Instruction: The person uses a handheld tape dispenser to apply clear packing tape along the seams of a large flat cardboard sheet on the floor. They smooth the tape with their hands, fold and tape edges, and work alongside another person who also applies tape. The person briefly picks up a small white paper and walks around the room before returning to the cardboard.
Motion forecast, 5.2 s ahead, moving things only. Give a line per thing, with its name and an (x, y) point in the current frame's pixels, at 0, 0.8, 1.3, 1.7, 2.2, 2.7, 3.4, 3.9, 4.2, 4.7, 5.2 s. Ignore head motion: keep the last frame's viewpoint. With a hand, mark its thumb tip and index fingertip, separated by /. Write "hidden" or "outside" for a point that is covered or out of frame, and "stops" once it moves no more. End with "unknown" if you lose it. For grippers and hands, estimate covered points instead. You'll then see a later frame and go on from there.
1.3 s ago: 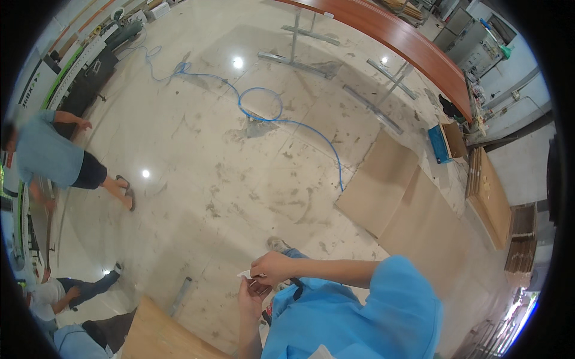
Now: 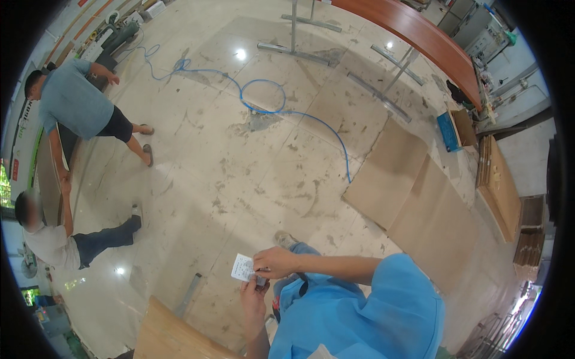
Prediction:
small white paper label: (243, 267) (243, 270) (245, 270) (244, 270) (243, 270) (244, 297) (320, 305) (321, 339) (315, 341) (310, 344) (315, 340)
left hand: (252, 277)/(254, 272) (251, 279)/(253, 274) (252, 280)/(255, 274) (253, 280)/(255, 273) (253, 280)/(255, 274) (252, 300)/(251, 294) (324, 303)/(320, 301) (326, 337)/(323, 334) (320, 340)/(317, 337) (315, 343)/(313, 339) (321, 338)/(318, 335)
right hand: (259, 274)/(260, 271) (258, 279)/(259, 276) (259, 281)/(259, 278) (258, 280)/(259, 277) (258, 280)/(260, 276) (257, 300)/(256, 300) outside (248, 354)/(233, 356) (248, 353)/(233, 354) stops

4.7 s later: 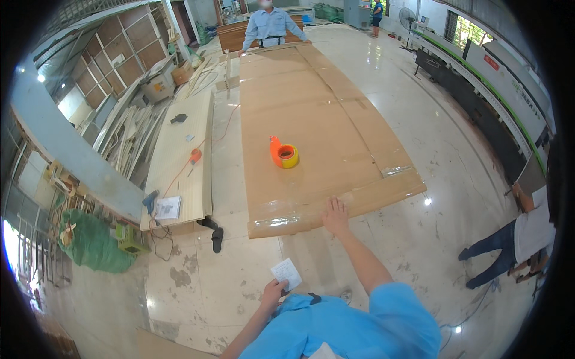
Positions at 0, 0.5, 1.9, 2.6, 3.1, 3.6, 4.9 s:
small white paper label: (287, 274) (285, 280) (426, 306) (368, 125) (354, 130) (344, 85) (294, 59)
left hand: (286, 281)/(288, 279) (284, 287)/(286, 285) (425, 303)/(421, 303) (369, 127)/(364, 125) (357, 130)/(352, 131) (348, 85)/(342, 85) (312, 66)/(309, 69)
right hand: (321, 212)/(330, 198) (324, 215)/(329, 202) (376, 344)/(373, 344) (434, 274)/(431, 277) (452, 190)/(452, 194) (428, 154)/(428, 157) (395, 80)/(397, 82)

